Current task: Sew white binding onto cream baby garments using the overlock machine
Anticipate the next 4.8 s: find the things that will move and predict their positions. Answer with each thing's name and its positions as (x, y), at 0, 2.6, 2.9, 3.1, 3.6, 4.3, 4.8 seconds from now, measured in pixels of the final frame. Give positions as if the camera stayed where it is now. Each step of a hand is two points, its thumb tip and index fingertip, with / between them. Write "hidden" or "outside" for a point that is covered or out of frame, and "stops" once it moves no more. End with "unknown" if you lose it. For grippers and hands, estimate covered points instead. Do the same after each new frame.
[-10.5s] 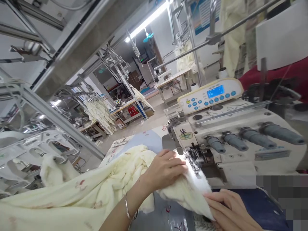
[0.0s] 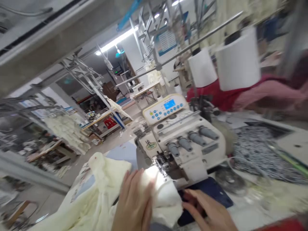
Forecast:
cream printed baby garment: (101, 192) outside (75, 229) (76, 227) (83, 222) (80, 222) outside
white binding strip: (166, 191) (165, 192) (167, 188) (166, 187) (166, 186) (164, 183) (157, 175)
left hand: (145, 198)/(156, 184) (155, 178)/(155, 182) (154, 171)/(155, 177) (154, 169)/(155, 174) (155, 167)/(154, 167) (150, 174)/(155, 160) (131, 191)/(137, 188)

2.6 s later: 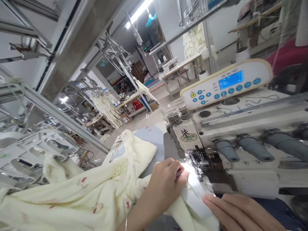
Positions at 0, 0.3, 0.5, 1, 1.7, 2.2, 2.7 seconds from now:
cream printed baby garment: (113, 192) (110, 188) (111, 186) (115, 185) (113, 186) (99, 187) (96, 199)
white binding strip: (196, 191) (199, 187) (198, 187) (198, 186) (197, 182) (188, 171) hidden
left hand: (184, 172)/(184, 176) (184, 164)/(185, 171) (184, 161)/(184, 167) (185, 159)/(185, 160) (179, 166)/(186, 152) (156, 176)/(162, 176) (173, 199)/(179, 198)

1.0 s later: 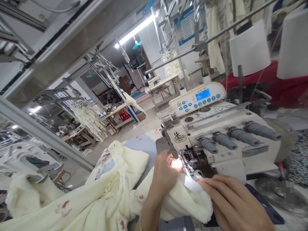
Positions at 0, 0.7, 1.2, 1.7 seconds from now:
cream printed baby garment: (111, 199) (110, 199) (93, 203) (90, 219)
white binding strip: (192, 184) (190, 180) (182, 170) hidden
left hand: (177, 162)/(177, 162) (173, 168)/(178, 155) (154, 181)/(160, 180) (173, 198)/(178, 196)
right hand: (213, 197)/(199, 186) (209, 191)/(203, 191) (207, 193)/(194, 181) (198, 202)/(193, 188)

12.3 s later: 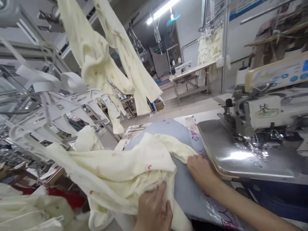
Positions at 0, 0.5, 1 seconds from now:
cream printed baby garment: (132, 173) (132, 177) (132, 181)

